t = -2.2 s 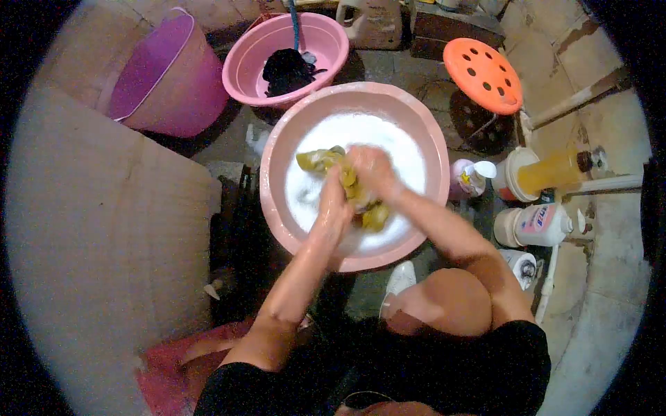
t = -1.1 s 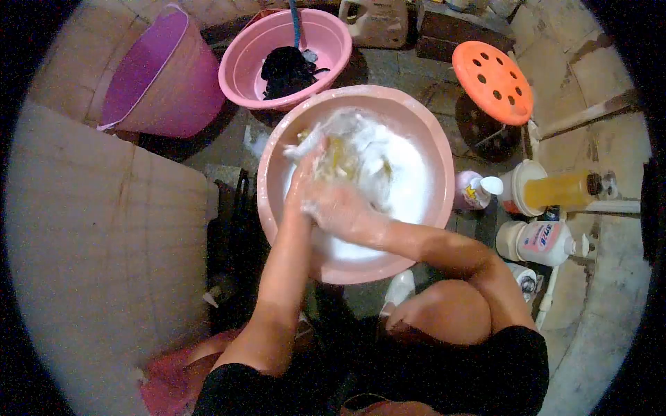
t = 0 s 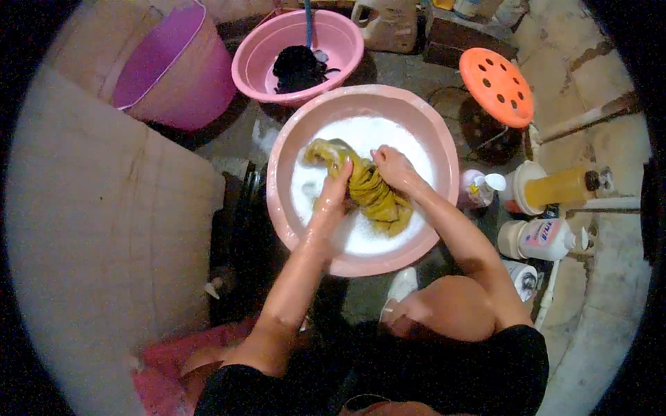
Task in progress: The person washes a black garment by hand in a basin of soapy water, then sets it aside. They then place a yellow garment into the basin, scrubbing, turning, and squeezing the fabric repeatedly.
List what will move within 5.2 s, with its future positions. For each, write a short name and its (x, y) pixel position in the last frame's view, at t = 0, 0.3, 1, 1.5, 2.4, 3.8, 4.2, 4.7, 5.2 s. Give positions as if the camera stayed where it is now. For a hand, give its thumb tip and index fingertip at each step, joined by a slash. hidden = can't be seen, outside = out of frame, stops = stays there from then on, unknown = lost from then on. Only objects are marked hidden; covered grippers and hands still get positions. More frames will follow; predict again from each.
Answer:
yellow garment: (364, 185) (361, 178) (352, 176) (361, 166) (362, 157) (371, 152) (342, 161) (347, 165) (342, 162)
left hand: (344, 158)/(352, 158) (313, 149)/(329, 153) (338, 161)/(362, 161) (327, 126)/(320, 126) (344, 134)/(357, 142) (304, 118)/(324, 123) (354, 145)/(370, 146) (341, 150)/(354, 145) (333, 149)/(357, 153)
right hand: (369, 156)/(376, 157) (372, 200)/(381, 158) (350, 191)/(352, 191) (386, 172)/(384, 166) (335, 183)/(337, 175) (411, 129)/(405, 121) (355, 167)/(356, 163) (355, 152)/(360, 155) (337, 179)/(342, 181)

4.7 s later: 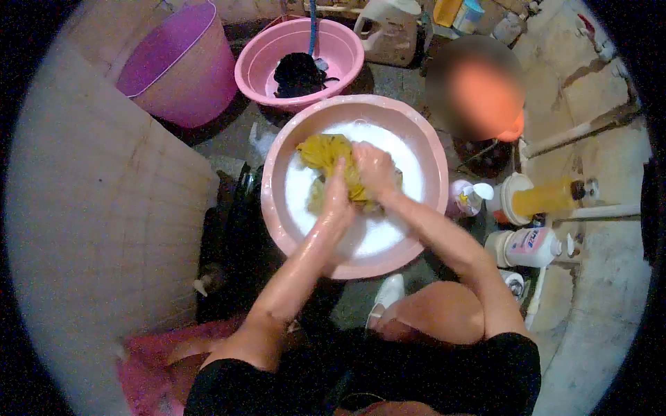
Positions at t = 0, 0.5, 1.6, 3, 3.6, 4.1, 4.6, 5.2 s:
yellow garment: (341, 170) (337, 166) (351, 177) (337, 170) (357, 177) (357, 160) (346, 192) (342, 173)
left hand: (336, 155)/(348, 152) (328, 153)/(351, 159) (351, 141)/(348, 142) (327, 161)/(343, 156) (332, 144)/(350, 143) (321, 136)/(310, 139) (329, 159)/(324, 157) (348, 158)/(362, 156)
right hand: (350, 158)/(354, 160) (332, 182)/(336, 184) (366, 154)/(368, 150) (343, 176)/(345, 179) (366, 145)/(366, 149) (390, 137)/(397, 125) (377, 161)/(379, 160) (359, 161)/(368, 166)

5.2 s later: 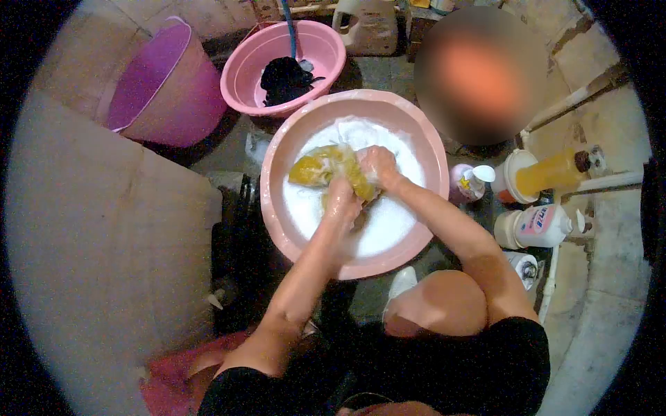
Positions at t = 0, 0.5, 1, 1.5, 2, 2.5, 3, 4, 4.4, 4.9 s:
yellow garment: (338, 173) (331, 176) (325, 175) (339, 173) (339, 180) (333, 169) (343, 184) (350, 201) (337, 169) (331, 179)
left hand: (342, 157)/(356, 153) (330, 161)/(344, 161) (336, 168)/(341, 165) (333, 140)/(309, 138) (334, 141)/(340, 152) (345, 167)/(352, 161) (343, 163)/(351, 160) (335, 153)/(326, 152) (317, 138)/(341, 138) (319, 156)/(338, 151)
right hand: (353, 158)/(363, 163) (334, 171)/(338, 179) (331, 183)/(335, 184) (361, 156)/(369, 142) (343, 151)/(348, 139) (327, 175)/(333, 172) (343, 156)/(351, 160) (351, 168)/(350, 165) (313, 189)/(317, 185) (327, 169)/(330, 176)

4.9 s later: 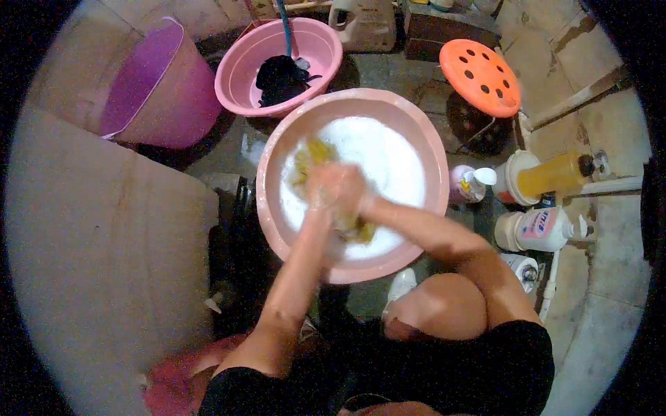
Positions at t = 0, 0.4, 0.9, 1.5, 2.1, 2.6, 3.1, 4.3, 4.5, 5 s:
yellow garment: (328, 182) (337, 191) (348, 182) (350, 204) (345, 190) (341, 190) (337, 189) (332, 178) (341, 186) (356, 179)
left hand: (315, 158)/(334, 153) (320, 164)/(339, 156) (327, 155)/(341, 151) (340, 171)/(335, 162) (332, 159)/(347, 157) (332, 158)/(345, 156) (321, 145)/(342, 146) (338, 166)/(354, 160) (349, 166)/(363, 161) (320, 142)/(341, 139)
right hand: (323, 173)/(327, 179) (326, 169)/(332, 170) (350, 140)/(357, 153) (349, 167)/(343, 153) (334, 167)/(336, 167) (339, 161)/(344, 172) (344, 145)/(355, 151) (342, 169)/(345, 175) (339, 162)/(346, 169) (369, 129)/(378, 145)

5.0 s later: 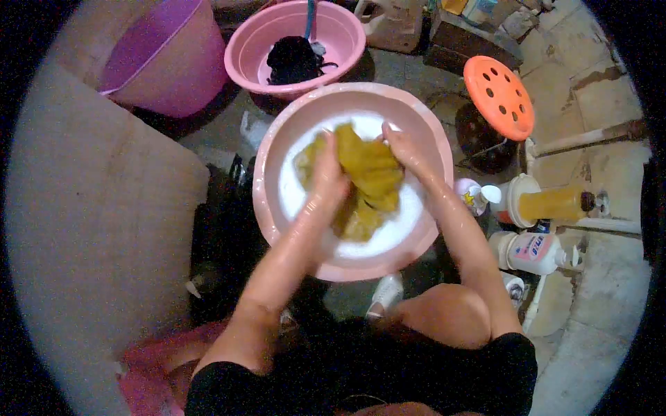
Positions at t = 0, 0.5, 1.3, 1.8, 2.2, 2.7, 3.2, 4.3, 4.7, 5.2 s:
yellow garment: (362, 175) (349, 189) (342, 174) (348, 185) (357, 185) (341, 178) (335, 187) (349, 163) (348, 152) (349, 162)
left hand: (333, 131)/(353, 131) (337, 151)/(332, 151) (330, 141)/(347, 147) (335, 155)/(348, 152) (343, 135)/(349, 135) (313, 143)/(339, 144) (333, 156)/(353, 157) (339, 138)/(317, 120) (330, 175)/(324, 168) (341, 181)/(341, 170)
right hand: (383, 126)/(388, 144) (354, 156)/(357, 149) (334, 170)/(337, 169) (340, 156)/(346, 161) (361, 141)/(366, 141) (330, 201)/(336, 191) (332, 182)/(336, 178) (376, 132)/(388, 122) (359, 193)/(358, 185) (376, 179)/(374, 165)

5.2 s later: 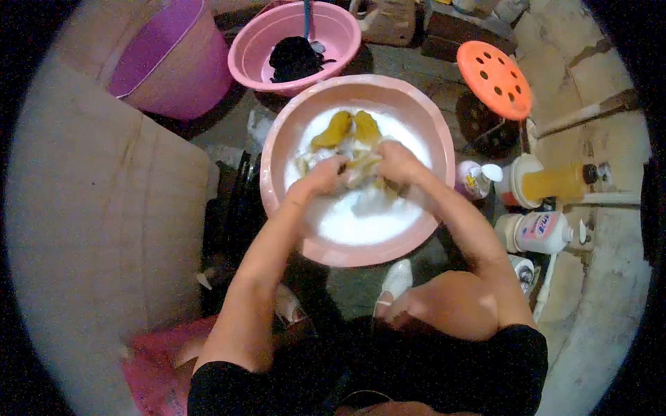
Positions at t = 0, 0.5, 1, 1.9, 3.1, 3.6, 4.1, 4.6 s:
yellow garment: (352, 151) (354, 147) (348, 162) (357, 176) (353, 167) (361, 172) (361, 178) (378, 177)
left hand: (345, 170)/(345, 160) (328, 135)/(338, 134) (347, 142)/(361, 146) (360, 195)/(352, 153) (334, 137)/(342, 139) (349, 142)/(362, 145) (389, 217)/(375, 218) (358, 166)/(357, 155)
right hand: (379, 165)/(376, 153) (335, 168)/(339, 156) (351, 150)/(356, 154) (378, 182)/(383, 149) (338, 165)/(340, 161) (362, 137)/(366, 150) (393, 160)/(398, 152) (413, 123)/(419, 121)

